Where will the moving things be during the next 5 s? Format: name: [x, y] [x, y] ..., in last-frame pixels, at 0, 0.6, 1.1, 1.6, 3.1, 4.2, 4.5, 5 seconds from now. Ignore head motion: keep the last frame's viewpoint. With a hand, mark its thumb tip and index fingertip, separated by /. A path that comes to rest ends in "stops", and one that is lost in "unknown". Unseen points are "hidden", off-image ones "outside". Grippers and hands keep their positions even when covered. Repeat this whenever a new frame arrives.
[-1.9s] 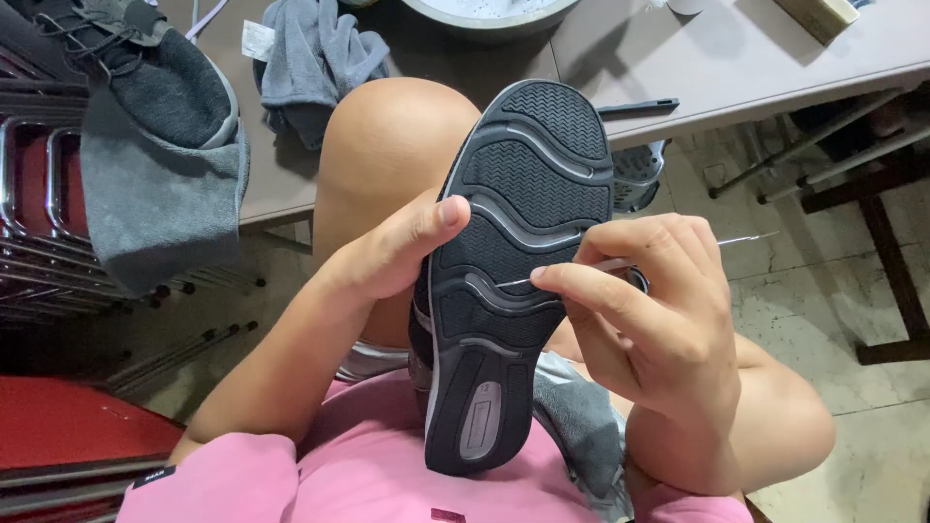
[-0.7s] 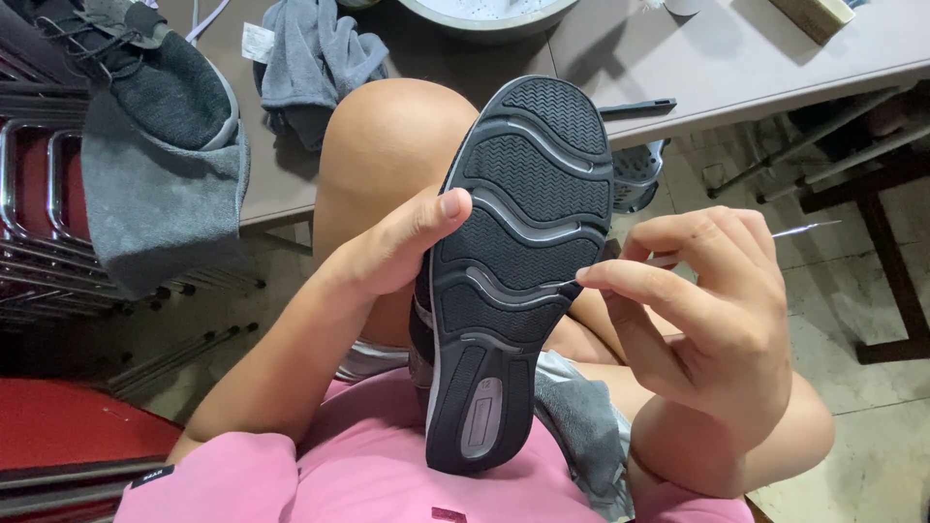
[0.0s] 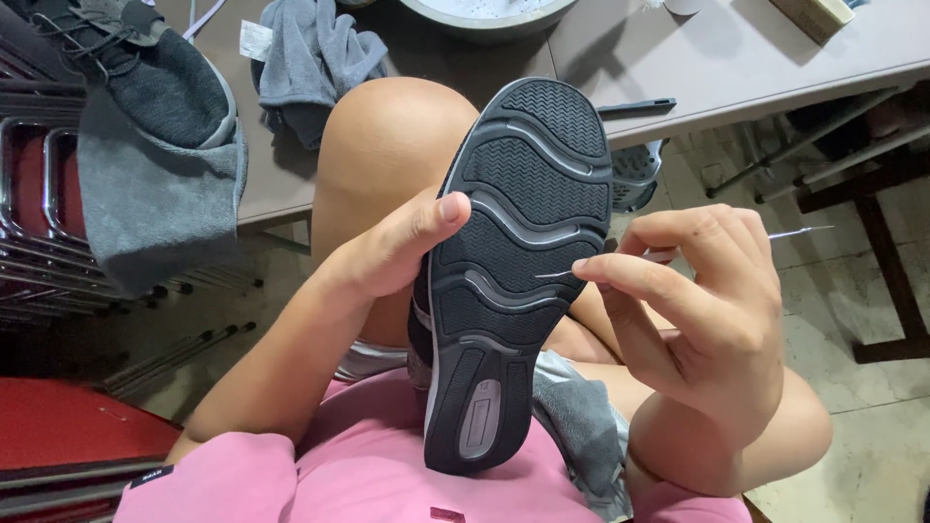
thin double-ended metal pick: [674, 253] [675, 252] [676, 252] [709, 250] [684, 243] [664, 243] [653, 246] [632, 247]
right hand: [618, 258]/[581, 272] [616, 258]/[582, 272] [615, 258]/[582, 276] [643, 259]/[619, 273] [625, 244]/[595, 253] [608, 245]/[577, 251] [602, 248]/[568, 251] [586, 250]/[551, 249]

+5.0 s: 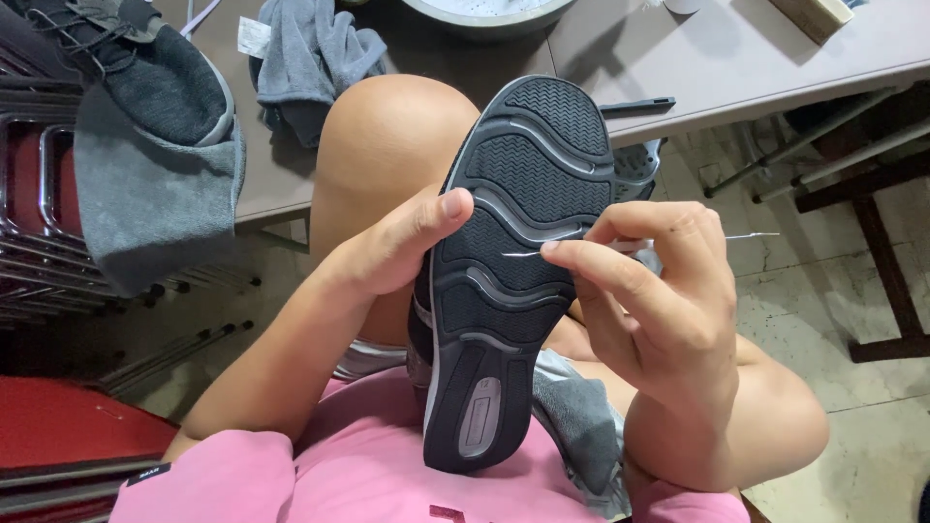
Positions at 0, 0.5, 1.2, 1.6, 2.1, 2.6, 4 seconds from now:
thin double-ended metal pick: [634, 244] [617, 245] [617, 249] [620, 250] [657, 232] [642, 218] [657, 207]
right hand: [588, 248]/[552, 246] [572, 242]/[535, 245] [575, 249]/[533, 250] [577, 250]/[538, 250] [602, 220]/[577, 221] [617, 211]/[563, 197] [618, 191]/[582, 174]

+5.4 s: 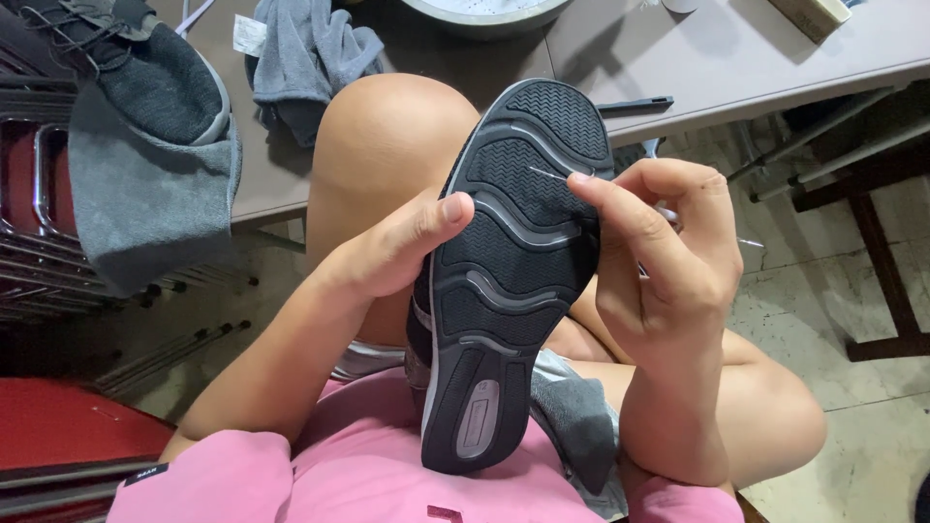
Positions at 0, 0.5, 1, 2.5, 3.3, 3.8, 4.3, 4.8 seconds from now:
thin double-ended metal pick: [657, 211] [668, 225] [653, 239] [721, 246] stops
right hand: [620, 194]/[582, 179] [613, 215]/[588, 217] [602, 243]/[568, 245] [654, 258]/[636, 262] stops

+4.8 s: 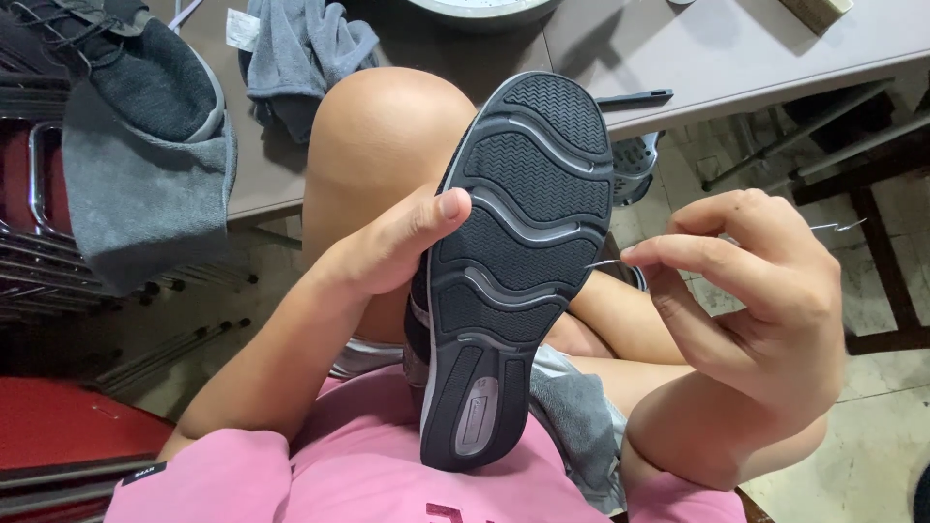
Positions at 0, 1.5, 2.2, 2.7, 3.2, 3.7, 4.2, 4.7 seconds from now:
thin double-ended metal pick: [721, 243] [686, 247] [685, 247] [685, 244] [684, 246] [685, 246] [716, 245] [721, 239]
right hand: [658, 251]/[635, 258] [621, 255]/[601, 262] [630, 256]/[603, 264] [624, 248]/[601, 259] [625, 254]/[601, 266] [631, 262]/[600, 266] [652, 257]/[631, 262] [656, 246]/[634, 250]

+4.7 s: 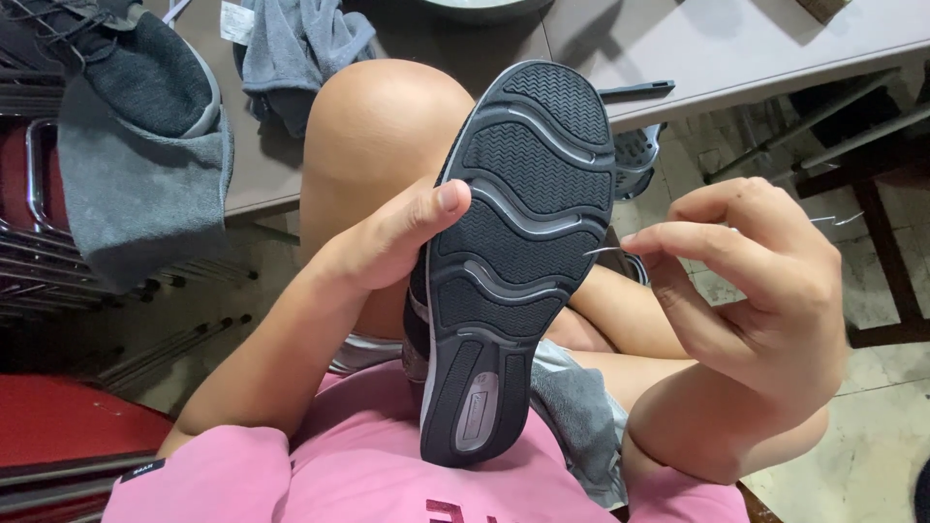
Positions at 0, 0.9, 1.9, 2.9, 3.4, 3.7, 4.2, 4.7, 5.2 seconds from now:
thin double-ended metal pick: [724, 232] [720, 232] [721, 239] [721, 239] [720, 239] [707, 235] [661, 241] [636, 236] [636, 237]
right hand: [658, 240]/[635, 244] [660, 240]/[634, 244] [657, 247]/[633, 252] [662, 256]/[639, 257] [659, 254]/[639, 255] [649, 250]/[626, 255] [609, 251]/[581, 259] [585, 250]/[555, 254] [586, 245]/[553, 252]

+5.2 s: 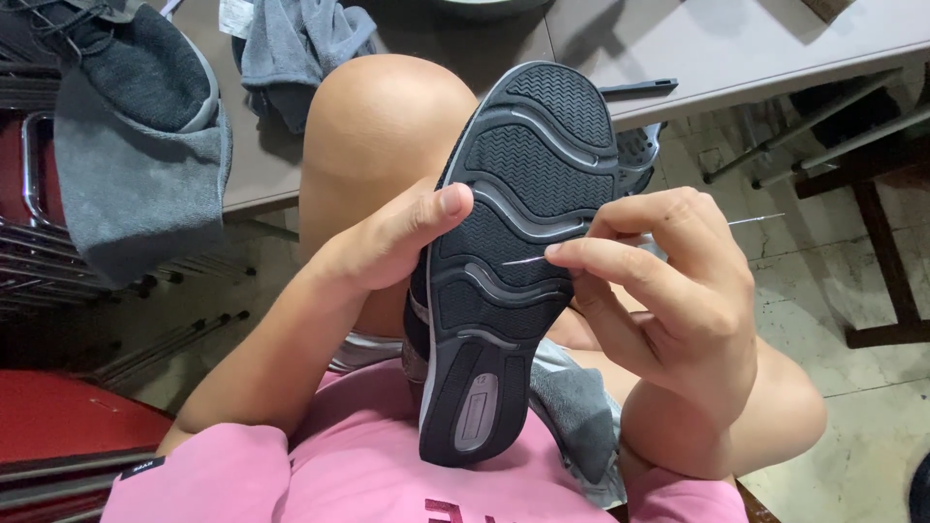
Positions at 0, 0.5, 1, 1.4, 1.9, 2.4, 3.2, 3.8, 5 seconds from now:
black sneaker with wavy grey tread: [511, 256] [513, 254] [512, 254] [512, 253] [511, 252] [511, 252] [512, 252] [507, 253] [505, 232]
thin double-ended metal pick: [639, 238] [650, 240] [642, 242] [642, 240] [642, 239] [640, 240] [641, 240] [625, 235] [717, 238]
left hand: [467, 191]/[543, 207] [470, 188]/[540, 206] [471, 192]/[541, 208] [471, 197]/[534, 214] [471, 198]/[534, 215] [472, 197]/[536, 211] [473, 194]/[536, 212] [471, 196]/[531, 216] [466, 209]/[507, 154]
right hand: [589, 245]/[555, 253] [597, 243]/[563, 258] [588, 253]/[562, 257] [585, 247]/[558, 259] [590, 251]/[564, 256] [586, 249]/[559, 257] [587, 249]/[560, 257] [571, 231]/[548, 245] [652, 233]/[637, 250]

